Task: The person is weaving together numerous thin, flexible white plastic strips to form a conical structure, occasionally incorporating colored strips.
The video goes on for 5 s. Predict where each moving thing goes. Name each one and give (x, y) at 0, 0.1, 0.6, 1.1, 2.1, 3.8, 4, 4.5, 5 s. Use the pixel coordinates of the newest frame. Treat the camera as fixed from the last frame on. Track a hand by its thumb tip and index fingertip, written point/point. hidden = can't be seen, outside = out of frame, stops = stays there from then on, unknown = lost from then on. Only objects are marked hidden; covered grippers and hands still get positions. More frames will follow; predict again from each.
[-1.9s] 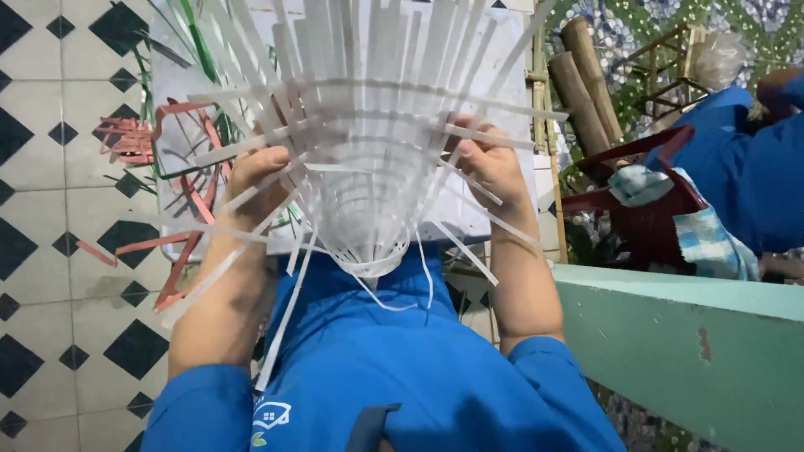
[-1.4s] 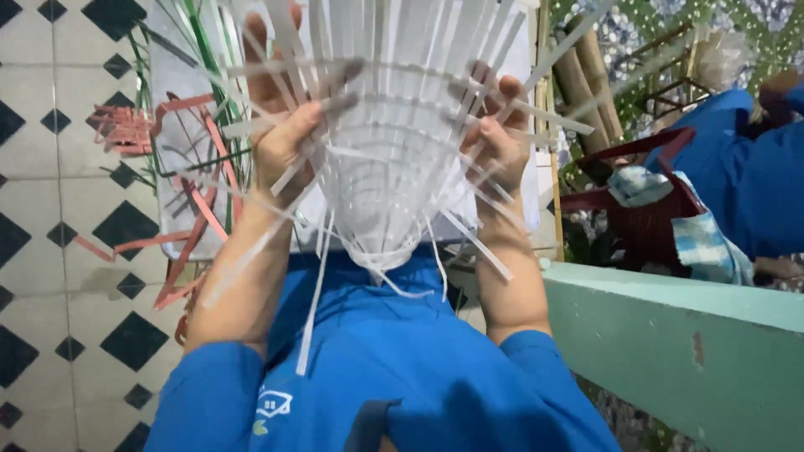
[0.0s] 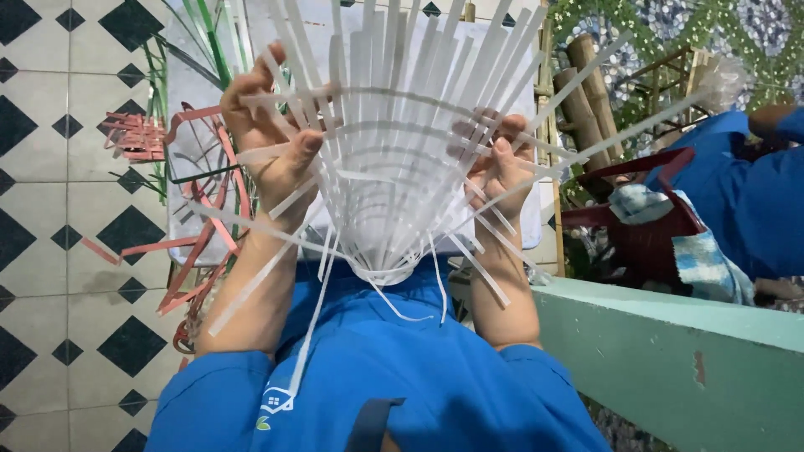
white woven plastic strip cone: (387, 157) (390, 159) (393, 162) (400, 158) (427, 154) (423, 170) (426, 169) (424, 185) (425, 171)
left hand: (316, 137)/(259, 87) (315, 141)/(229, 62) (313, 155)/(258, 73) (267, 166)/(277, 82) (366, 147)/(382, 92) (382, 114)/(404, 77) (383, 109)/(402, 98) (389, 127)/(398, 115) (385, 126)/(406, 96)
right hand: (496, 141)/(508, 121) (503, 138)/(508, 124) (509, 146)/(513, 127) (520, 132)/(524, 130) (526, 188)/(530, 140) (405, 59)/(395, 58) (396, 76)/(394, 54) (392, 102)/(402, 112) (397, 50)/(400, 64)

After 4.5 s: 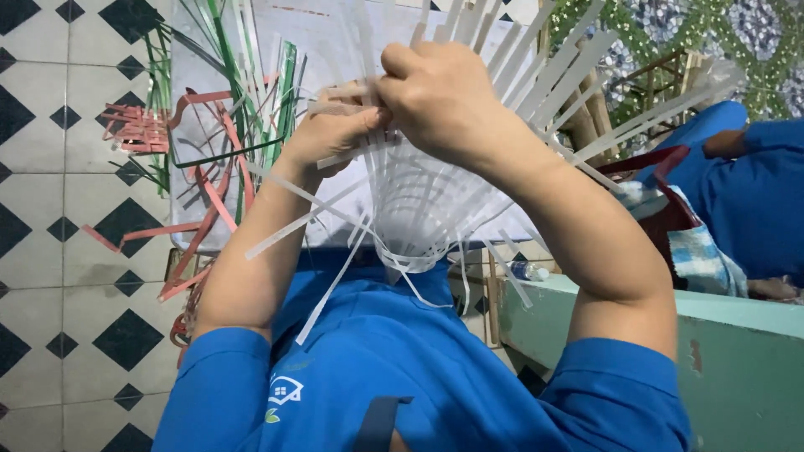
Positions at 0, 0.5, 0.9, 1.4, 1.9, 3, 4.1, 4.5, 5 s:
white woven plastic strip cone: (425, 169) (426, 155) (426, 164) (423, 169) (425, 144) (436, 146) (427, 142) stops
left hand: (391, 111)/(399, 100) (388, 109)/(408, 81) (380, 109)/(379, 120) (384, 113)/(387, 105) (359, 106)/(386, 58) (382, 106)/(385, 46) (352, 103)/(277, 29) (349, 120)/(320, 74) (341, 105)/(339, 101)
right hand: (394, 87)/(404, 96) (401, 33)/(404, 47) (356, 70)/(364, 75) (362, 71)/(367, 68) (576, 162)/(592, 145) (581, 154)/(596, 124) (561, 154)/(567, 141) (553, 153)/(558, 140) (547, 155)/(539, 127)

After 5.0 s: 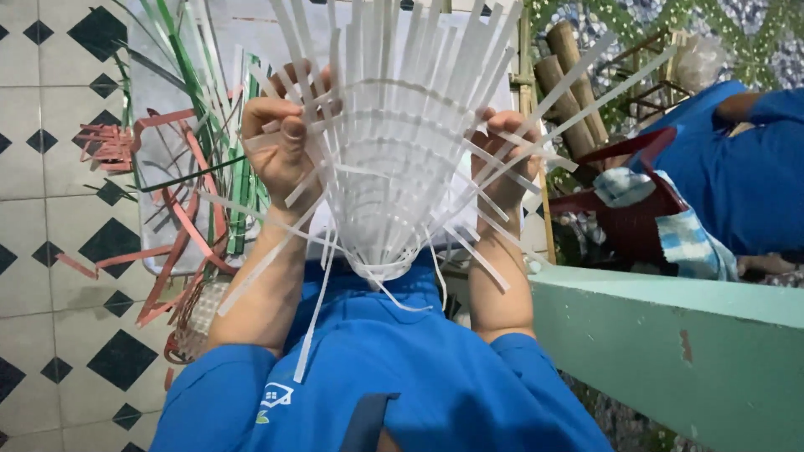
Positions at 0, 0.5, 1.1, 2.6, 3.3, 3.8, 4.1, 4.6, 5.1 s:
white woven plastic strip cone: (392, 148) (387, 159) (385, 163) (403, 166) (402, 166) (395, 142) (395, 142) (396, 144) (403, 144)
left hand: (295, 118)/(296, 113) (244, 152)/(277, 104) (299, 104)/(288, 102) (322, 104)/(305, 117) (309, 147)/(286, 156) (234, 158)/(243, 124) (312, 173)/(300, 137) (301, 184)/(312, 171) (321, 169)/(313, 160)
right hand: (521, 153)/(512, 124) (530, 173)/(522, 118) (463, 197)/(452, 145) (426, 183)/(427, 174) (436, 178)/(433, 170) (453, 179)/(453, 178) (429, 157)/(432, 147) (435, 155)/(433, 159) (448, 173)/(449, 165)

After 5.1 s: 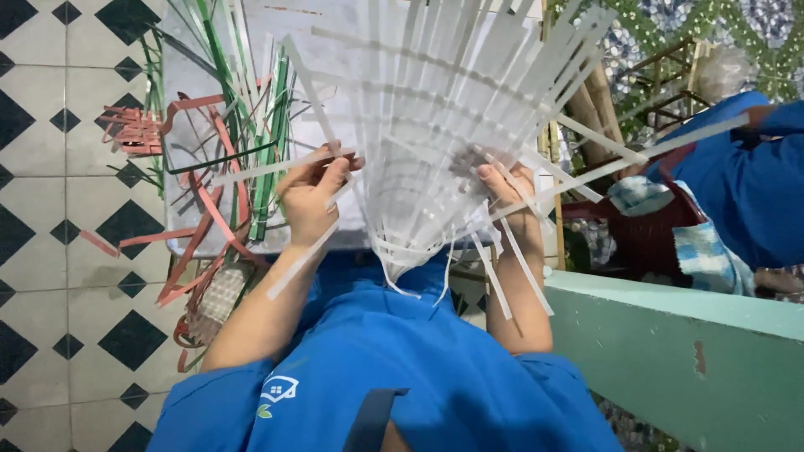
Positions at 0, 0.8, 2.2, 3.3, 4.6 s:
left hand: (346, 158)/(338, 149) (352, 161)/(337, 155) (349, 137)/(344, 128) (338, 131)/(312, 102) (354, 135)/(342, 106)

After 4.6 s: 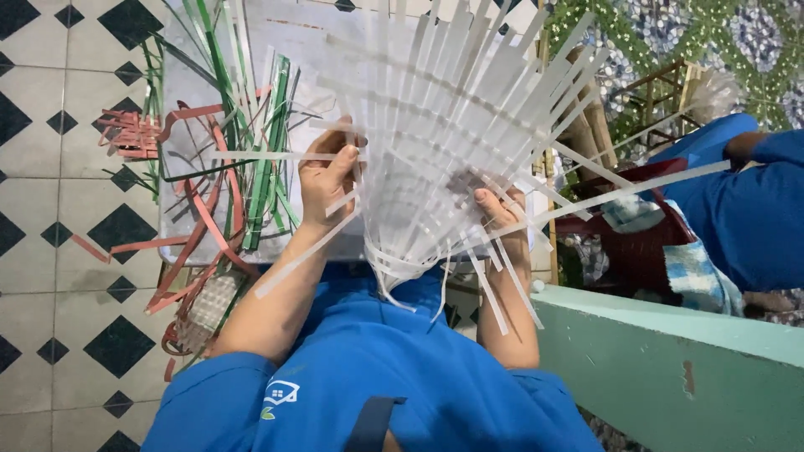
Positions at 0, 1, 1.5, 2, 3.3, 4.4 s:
white woven plastic strip cone: (427, 151) (418, 152) (429, 149) (428, 150) (435, 151) (443, 159)
left hand: (356, 149)/(346, 121) (232, 74)/(222, 94) (366, 121)/(349, 109) (345, 120)/(338, 109) (364, 117)/(358, 94) (388, 78)/(385, 45)
right hand: (466, 184)/(468, 178) (478, 188)/(480, 190) (487, 199)/(489, 192) (484, 193)/(487, 189) (483, 198)/(487, 204) (492, 215)/(509, 185)

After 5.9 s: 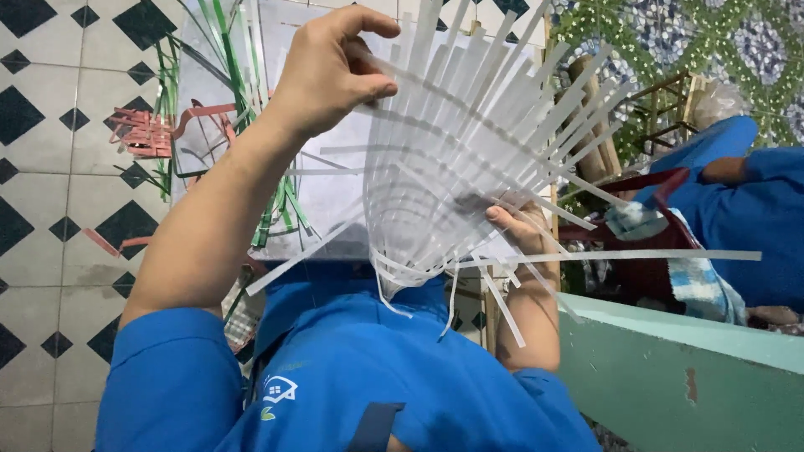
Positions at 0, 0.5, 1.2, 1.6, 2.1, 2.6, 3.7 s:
white woven plastic strip cone: (433, 163) (433, 157) (412, 161) (405, 163) (417, 167) (414, 171) (428, 170)
left hand: (394, 90)/(397, 36) (382, 87)/(363, 4) (349, 206)/(370, 173) (378, 197)/(402, 152) (317, 177)/(363, 124) (365, 154)/(399, 122) (367, 104)/(404, 75)
right hand: (491, 209)/(488, 199) (487, 195)/(494, 190) (465, 189)/(468, 198) (453, 185)/(465, 206) (458, 188)/(465, 198) (468, 201)/(466, 201) (479, 202)/(472, 193)

